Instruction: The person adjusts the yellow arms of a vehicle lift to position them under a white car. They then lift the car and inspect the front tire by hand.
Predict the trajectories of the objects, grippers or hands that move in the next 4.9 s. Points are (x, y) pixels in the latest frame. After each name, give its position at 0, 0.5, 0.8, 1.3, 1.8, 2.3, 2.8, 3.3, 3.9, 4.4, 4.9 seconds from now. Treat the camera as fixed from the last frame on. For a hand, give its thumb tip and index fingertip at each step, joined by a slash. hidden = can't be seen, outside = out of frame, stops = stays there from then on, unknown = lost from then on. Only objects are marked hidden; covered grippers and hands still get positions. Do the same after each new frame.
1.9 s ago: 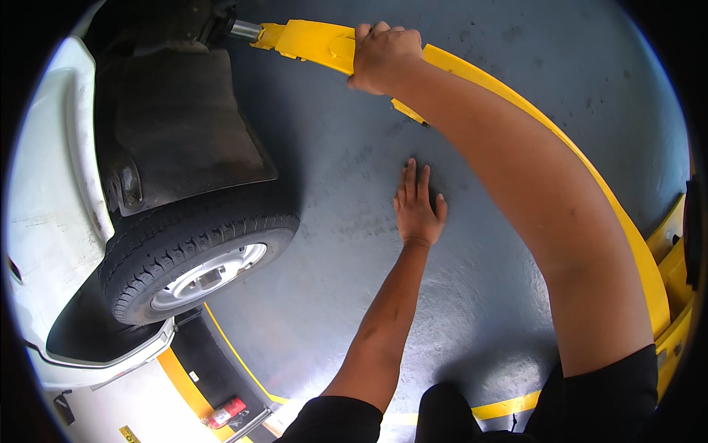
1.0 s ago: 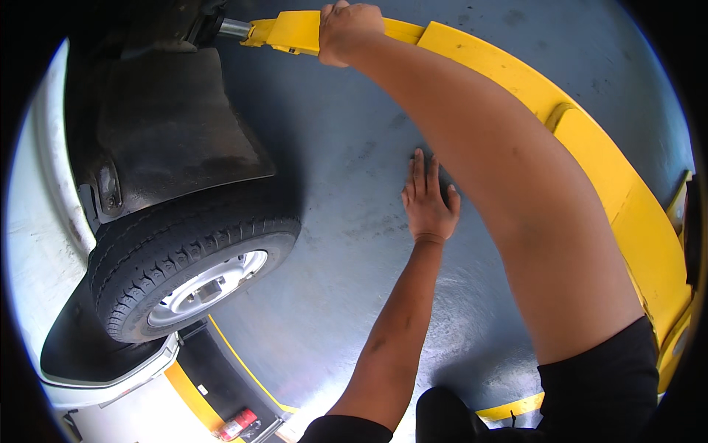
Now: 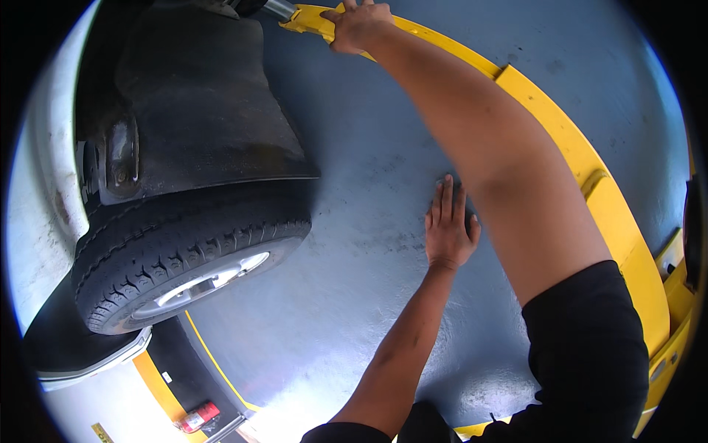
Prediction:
yellow telescopic lift arm: (537, 105) (528, 123) (529, 129) (539, 132) (534, 135) (524, 139) (456, 138) (532, 166) (532, 166) (532, 166) (540, 146)
left hand: (468, 218)/(457, 189) (468, 229)/(456, 205) (470, 225)/(456, 199) (469, 230)/(459, 210) (466, 230)/(459, 212) (463, 235)/(455, 212) (459, 219)/(448, 188) (454, 207)/(447, 178) (451, 206)/(443, 178) (456, 214)/(446, 185) (458, 50)/(453, 40)
right hand: (342, 38)/(330, 11) (317, 26)/(326, 18) (312, 26)/(324, 15) (310, 27)/(319, 16) (289, 28)/(307, 18) (310, 35)/(318, 14) (341, 69)/(336, 61) unknown

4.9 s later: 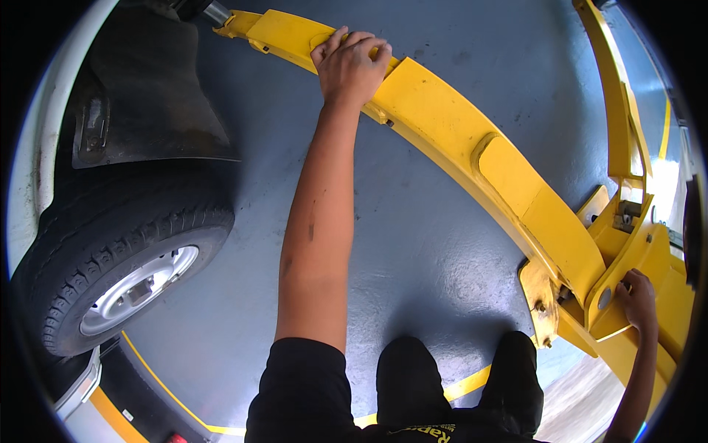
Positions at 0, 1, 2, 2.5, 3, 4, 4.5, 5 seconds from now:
left hand: (379, 49)/(377, 41) (382, 50)/(381, 53) (382, 47)/(381, 49) (385, 47)/(384, 49) (329, 247)/(311, 234) (338, 268)/(318, 256) unknown
right hand: (623, 288)/(625, 286) (627, 289)/(634, 293) (624, 287)/(632, 291) (624, 289)/(631, 291) (570, 289)/(572, 280) (414, 271)/(415, 267) (416, 261)/(417, 260) (417, 260)/(417, 260)

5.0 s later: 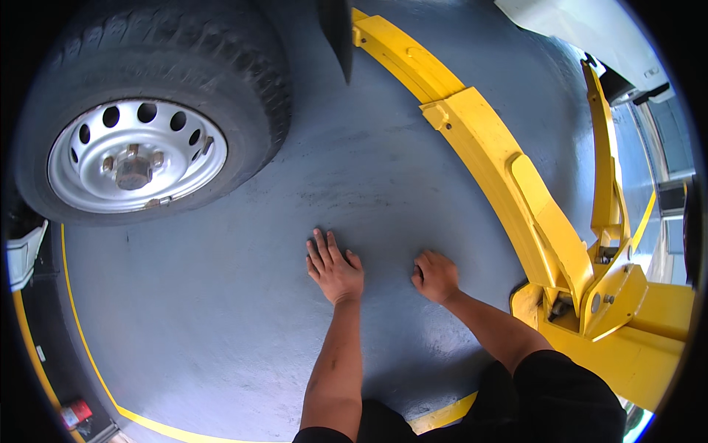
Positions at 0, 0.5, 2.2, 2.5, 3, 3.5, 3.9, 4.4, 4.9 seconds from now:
left hand: (345, 251)/(327, 233) (337, 251)/(319, 233) (319, 254)/(305, 236) (326, 254)/(310, 237) (332, 259)/(316, 241) unknown
right hand: (420, 268)/(422, 267) (413, 270)/(416, 268) (391, 277)/(396, 270) stops

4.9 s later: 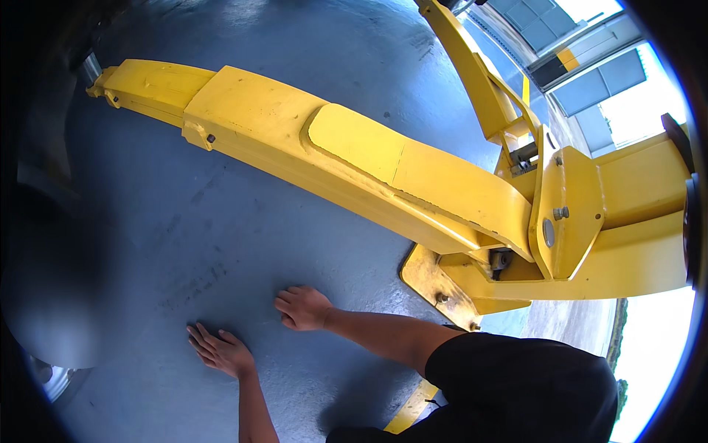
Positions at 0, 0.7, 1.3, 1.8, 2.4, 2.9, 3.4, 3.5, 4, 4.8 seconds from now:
right hand: (284, 314)/(285, 307) (286, 309)/(285, 305) (293, 295)/(292, 293) (291, 299)/(291, 298) (281, 307)/(284, 304) (284, 308)/(285, 307) (285, 310)/(286, 307) (285, 302)/(286, 299) (33, 173)/(48, 174) (30, 230)/(34, 223)

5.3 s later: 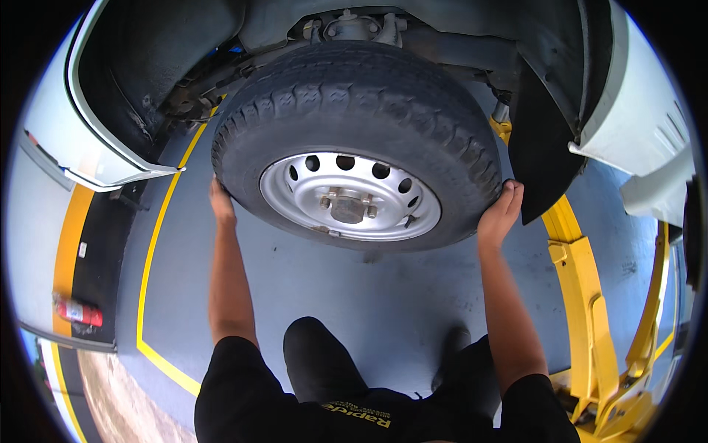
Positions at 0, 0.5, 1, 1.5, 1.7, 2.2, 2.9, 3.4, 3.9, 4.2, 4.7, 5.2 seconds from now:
front tire with silver steel rim: (352, 177) (375, 171) (369, 167) (365, 168) (380, 166) (377, 168) (385, 166) (383, 164) (377, 167) (372, 167) (367, 166) (359, 158)
left hand: (210, 174)/(224, 165) (238, 173)/(246, 170) (233, 169)/(242, 164) (231, 169)/(241, 164) (237, 172)/(247, 168) (238, 171)/(245, 169) (243, 164)/(252, 164) (241, 165)/(249, 161) (239, 163)/(250, 157) (236, 163)/(248, 155) (230, 165)/(243, 158) (222, 158)/(234, 149)
right hand: (509, 186)/(504, 186) (537, 184)/(527, 172) (537, 183)/(525, 171) (532, 185)/(523, 178) (547, 174)/(539, 163) (550, 173)/(542, 157) (567, 175)/(561, 157) (557, 178)/(547, 161) (546, 180)/(537, 171) (539, 185)/(532, 177) (536, 178)/(532, 168) (524, 176)/(517, 167)

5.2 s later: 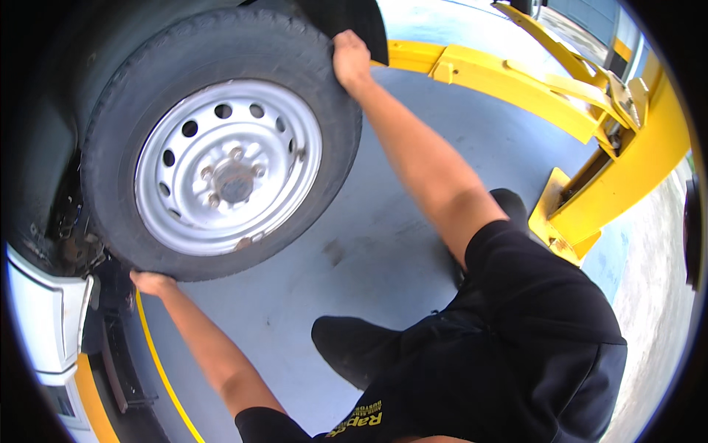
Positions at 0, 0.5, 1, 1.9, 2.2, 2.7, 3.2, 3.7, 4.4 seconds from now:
front tire with silver steel rim: (227, 161) (220, 167) (229, 164) (231, 150) (233, 151) (230, 141) stops
left hand: (132, 267)/(139, 256) (126, 273)/(130, 262) (135, 269)/(142, 257) (138, 261)/(146, 251) (137, 260)/(145, 250) (137, 259)/(144, 251) (134, 258)/(140, 251) (137, 252)/(142, 246) (139, 248)/(144, 243)
right hand: (343, 36)/(336, 42) (328, 40)/(325, 49) (348, 25)/(341, 26) (357, 9)/(347, 12) (360, 9)/(353, 14) outside/(350, 2) (353, 3)/(346, 5) stops

